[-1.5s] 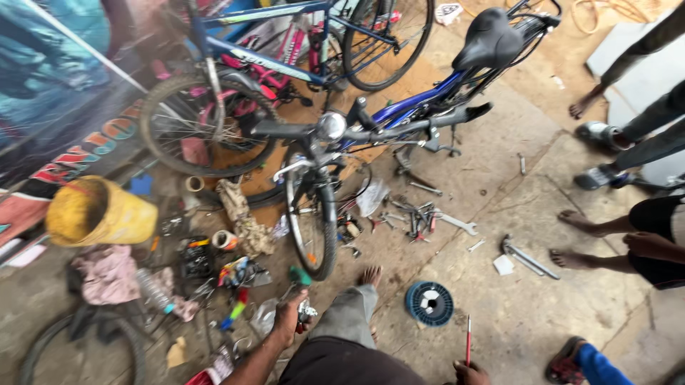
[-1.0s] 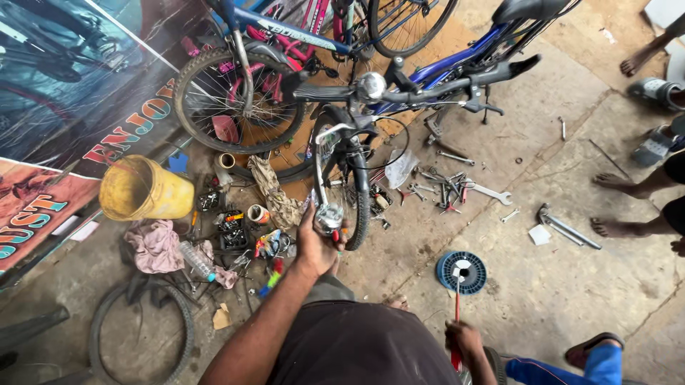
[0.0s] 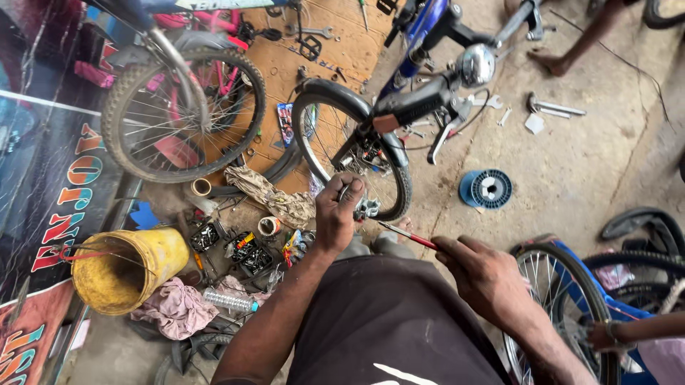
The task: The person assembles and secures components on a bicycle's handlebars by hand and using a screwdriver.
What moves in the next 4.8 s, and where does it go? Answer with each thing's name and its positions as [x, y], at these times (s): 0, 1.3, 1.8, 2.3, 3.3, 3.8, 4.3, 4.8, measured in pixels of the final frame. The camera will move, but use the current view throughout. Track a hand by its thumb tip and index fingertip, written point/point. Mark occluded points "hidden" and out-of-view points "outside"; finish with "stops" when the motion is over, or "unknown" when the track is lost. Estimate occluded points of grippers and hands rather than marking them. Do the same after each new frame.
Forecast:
chrome bicycle bell with red lever: [354, 201] [357, 203] [357, 206] [360, 209] [365, 219] [364, 222] [392, 265] [378, 224]
red-handled screwdriver: [423, 242] [414, 240] [411, 246] [421, 246] [445, 263] [464, 266] [433, 263] [428, 273]
left hand: [359, 186]/[364, 186] [361, 190]/[364, 186] [362, 195]/[363, 187] [368, 199]/[366, 189] [377, 208]/[371, 200] [374, 212]/[367, 203] [410, 269]/[403, 245] [392, 240]/[383, 207]
right hand: [441, 257]/[436, 240] [432, 257]/[427, 239] [428, 260]/[420, 245] [422, 256]/[423, 240] [413, 256]/[415, 247] [403, 252]/[411, 239] [416, 247]/[412, 253] [416, 224]/[404, 224]

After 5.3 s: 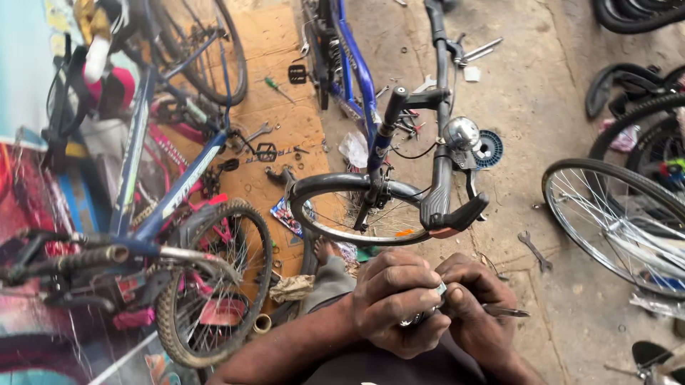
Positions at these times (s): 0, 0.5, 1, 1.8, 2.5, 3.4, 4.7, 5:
chrome bicycle bell with red lever: [420, 307] [470, 222] [511, 200] [463, 68] [547, 33] [424, 145] [464, 84] [436, 101]
red-handled screwdriver: [495, 310] [529, 272] [558, 240] [456, 275] [449, 252] [531, 196] [536, 145] [507, 156]
left hand: [449, 318]/[433, 295] [512, 233]/[503, 196] [543, 215]/[586, 150] [475, 58]/[477, 57] outside [477, 148]/[473, 189] [492, 77]/[493, 107] [474, 102]/[478, 125]
right hand: [454, 290]/[445, 287] [480, 236]/[466, 215] [531, 212]/[519, 200] [475, 253]/[466, 251] [448, 243]/[453, 241] [548, 184]/[551, 162] [567, 207]/[594, 177] [546, 198]/[547, 186]

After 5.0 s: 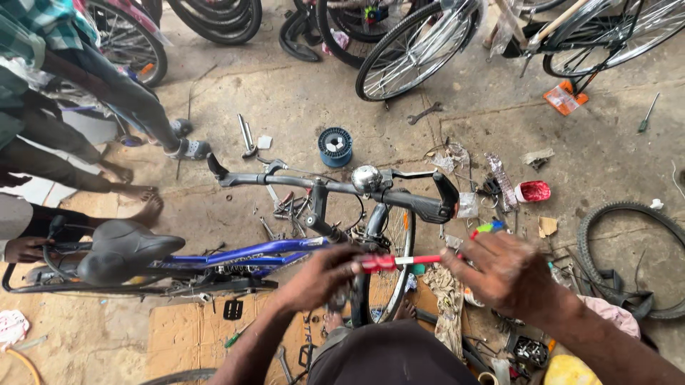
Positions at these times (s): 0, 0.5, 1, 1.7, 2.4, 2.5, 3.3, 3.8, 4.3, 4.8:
chrome bicycle bell with red lever: [345, 287] [383, 305] hidden hidden hidden hidden hidden hidden hidden hidden
red-handled screwdriver: [412, 260] [453, 241] [462, 240] [366, 232] [362, 233] [362, 231] [349, 229] hidden hidden hidden
chrome bicycle bell: [366, 179] [366, 179] [366, 179] [394, 151] [392, 146] [392, 144] [402, 142] [403, 140] [397, 140] [396, 139]
left hand: [360, 265]/[365, 252] [392, 274]/[401, 260] [342, 236]/[340, 231] [355, 185]/[368, 145] [356, 186]/[368, 146] [356, 186]/[367, 147] [358, 179]/[366, 142] [357, 172]/[365, 140] [351, 180]/[362, 142] [351, 178]/[361, 142]
right hand: [457, 259]/[449, 255] [437, 260]/[437, 240] [456, 255]/[465, 238] [384, 250]/[378, 239] [381, 237]/[365, 239] [380, 235]/[367, 239] [367, 247]/[364, 235] [377, 236]/[365, 236] [385, 235]/[378, 229] [387, 226]/[385, 214]

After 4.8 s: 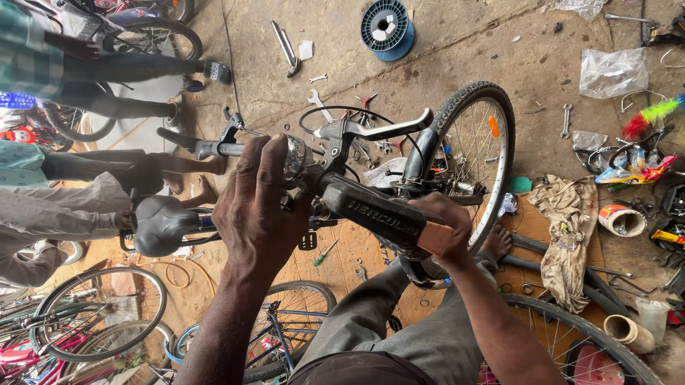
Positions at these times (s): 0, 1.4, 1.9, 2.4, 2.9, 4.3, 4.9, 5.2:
red-handled screwdriver: hidden hidden hidden [388, 228] [382, 215] hidden [293, 265] [279, 250]
chrome bicycle bell: [291, 159] [290, 161] [294, 159] [289, 163] [283, 159] [268, 177] [271, 175] [279, 162]
left hand: [308, 188]/[279, 141] [312, 186]/[277, 144] [317, 188]/[279, 140] [312, 187]/[270, 140] [293, 186]/[261, 142] [276, 205]/[292, 149] [266, 206]/[294, 145] [270, 195]/[289, 134]
right hand: [413, 229]/[414, 202] [434, 216]/[401, 215] [419, 223]/[405, 202] [411, 233]/[400, 217] [385, 241]/[381, 217] [332, 210]/[334, 195] [343, 201]/[334, 199] [335, 193]/[324, 185]

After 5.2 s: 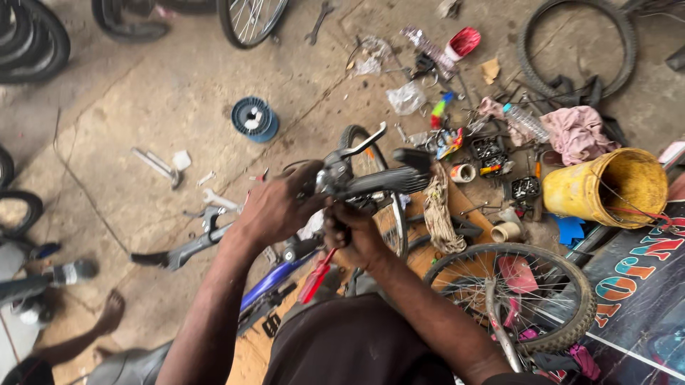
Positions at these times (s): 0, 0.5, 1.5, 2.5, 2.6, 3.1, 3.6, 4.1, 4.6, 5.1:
red-handled screwdriver: [320, 269] [311, 269] [320, 262] [325, 261] [326, 261] [343, 241] [343, 247] [335, 251] [336, 250] [342, 257]
chrome bicycle bell: [323, 180] [306, 182] [315, 179] [317, 182] [315, 182] [320, 185] stops
left hand: [327, 202]/[320, 164] [309, 199]/[300, 164] [315, 193]/[306, 160] [322, 197]/[311, 163] [323, 197]/[311, 162] [329, 201]/[315, 163] stops
right hand: [343, 205]/[331, 205] [329, 200]/[317, 203] [328, 202]/[315, 201] [332, 206]/[327, 208] [328, 208]/[326, 210] [333, 206]/[330, 208] [335, 208]/[330, 210] [332, 208]/[336, 201] [334, 209]/[335, 203] [337, 208]/[330, 206]

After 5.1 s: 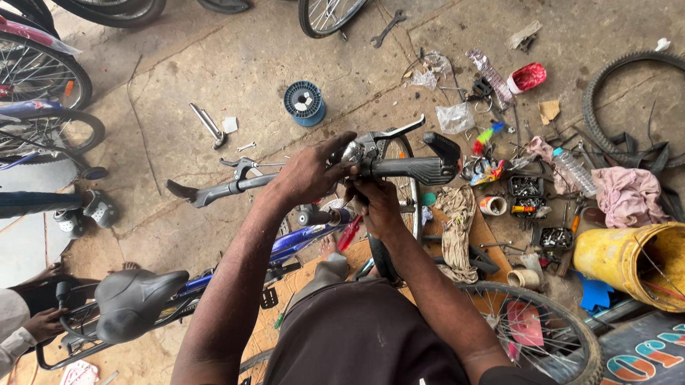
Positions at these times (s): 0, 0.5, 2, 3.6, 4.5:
chrome bicycle bell with red lever: hidden hidden [375, 223] hidden [356, 237]
red-handled screwdriver: [351, 228] [358, 227] [389, 262] [416, 289] [405, 267]
chrome bicycle bell: [352, 153] [351, 152] [337, 149] [436, 206] hidden
left hand: [355, 168]/[351, 130] [355, 168]/[350, 129] [336, 175]/[321, 144] [437, 234]/[415, 176] [335, 232]/[354, 221]
right hand: [358, 180]/[352, 177] [360, 180]/[354, 176] [366, 240]/[361, 224] [381, 245]/[385, 240] [381, 232]/[376, 225]

